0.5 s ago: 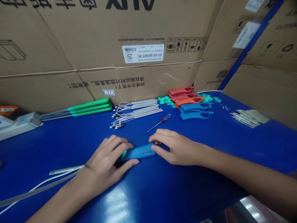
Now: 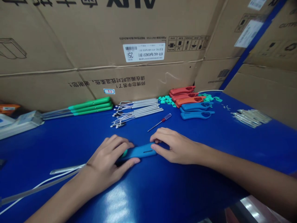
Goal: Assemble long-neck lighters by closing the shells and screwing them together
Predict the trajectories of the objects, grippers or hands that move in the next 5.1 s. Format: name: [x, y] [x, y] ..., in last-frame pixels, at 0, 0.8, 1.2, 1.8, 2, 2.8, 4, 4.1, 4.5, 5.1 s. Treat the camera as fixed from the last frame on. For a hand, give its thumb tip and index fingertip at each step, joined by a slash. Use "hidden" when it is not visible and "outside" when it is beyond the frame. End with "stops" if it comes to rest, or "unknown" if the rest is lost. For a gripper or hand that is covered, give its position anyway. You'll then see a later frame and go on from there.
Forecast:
blue long-neck lighter: [131, 152] [131, 154] [131, 156] [133, 159] [135, 160] [135, 160] [135, 160] [135, 160] [135, 161] [126, 152]
left hand: [136, 159]/[135, 149] [137, 161]/[136, 150] [138, 161]/[137, 151] [140, 164]/[138, 155] [142, 164]/[140, 155] [143, 165]/[140, 156] [144, 164]/[140, 155] [144, 164]/[140, 156] [144, 164]/[140, 156] [133, 156]/[131, 147]
right hand: [153, 146]/[151, 145] [157, 147]/[154, 150] [157, 149]/[157, 152] [154, 149]/[158, 152] [154, 149]/[159, 153] [159, 145]/[163, 148] [159, 151]/[163, 156] [159, 151]/[163, 156] [163, 153]/[162, 158] [166, 125]/[164, 125]

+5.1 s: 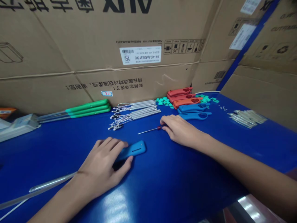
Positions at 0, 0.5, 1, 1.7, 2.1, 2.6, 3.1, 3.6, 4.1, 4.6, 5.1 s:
blue long-neck lighter: [123, 154] [121, 145] [119, 146] stops
small red and purple screwdriver: [158, 128] [158, 114] [162, 149] [162, 124] [162, 118] [160, 121] [156, 123] [155, 123] [156, 124] [156, 123] [154, 123]
left hand: [130, 158]/[128, 149] [143, 145]/[141, 138] [150, 139]/[152, 139] [153, 140]/[155, 141] [155, 145]/[155, 138] stops
right hand: [164, 127]/[161, 126] [159, 103]/[161, 99] [151, 134]/[145, 130] [153, 127]/[153, 122] [159, 120]/[158, 115] [158, 123]/[157, 116] [155, 129]/[152, 120] [153, 130]/[152, 124] [153, 129]/[153, 126] [154, 131]/[150, 126] [154, 131]/[150, 126]

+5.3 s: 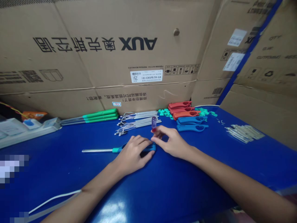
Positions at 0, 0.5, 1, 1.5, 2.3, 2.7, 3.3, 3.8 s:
right hand: [153, 139]/[151, 135] [151, 139]/[154, 140] [150, 140]/[155, 140] [150, 139]/[155, 139] [154, 135]/[152, 137] [153, 136]/[152, 137] stops

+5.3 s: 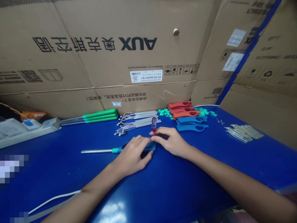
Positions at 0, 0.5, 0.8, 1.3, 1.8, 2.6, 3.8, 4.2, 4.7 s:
left hand: [151, 151]/[153, 144] [152, 151]/[154, 142] [151, 151]/[154, 142] [151, 151]/[154, 143] [151, 151]/[154, 145] [151, 151]/[151, 145] [151, 151]/[152, 138] stops

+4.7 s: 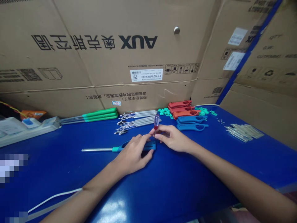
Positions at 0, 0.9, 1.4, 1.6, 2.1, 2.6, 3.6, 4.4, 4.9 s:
blue long-neck lighter: [122, 148] [122, 148] [122, 148] [122, 148] [122, 148] [122, 149] [125, 155] stops
small red and purple screwdriver: [155, 128] [155, 130] [155, 130] [155, 130] [153, 128] [144, 144] [159, 124] [158, 128] [159, 127]
left hand: [151, 149]/[154, 136] [151, 150]/[153, 134] [151, 150]/[153, 134] [151, 150]/[152, 135] [151, 150]/[152, 134] [151, 150]/[153, 142] [153, 150]/[151, 145] stops
right hand: [154, 135]/[150, 136] [151, 137]/[153, 137] [153, 135]/[152, 138] [152, 137]/[154, 137] [153, 136]/[152, 137] [152, 145]/[150, 142] [156, 131]/[157, 129] [157, 136]/[158, 132] [157, 136]/[158, 132]

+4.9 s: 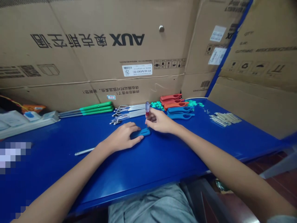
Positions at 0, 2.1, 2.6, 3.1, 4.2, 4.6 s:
blue long-neck lighter: [118, 139] hidden hidden [119, 140] [132, 135] [133, 136]
small red and purple screwdriver: [148, 115] hidden hidden [167, 131] [162, 114] [159, 116]

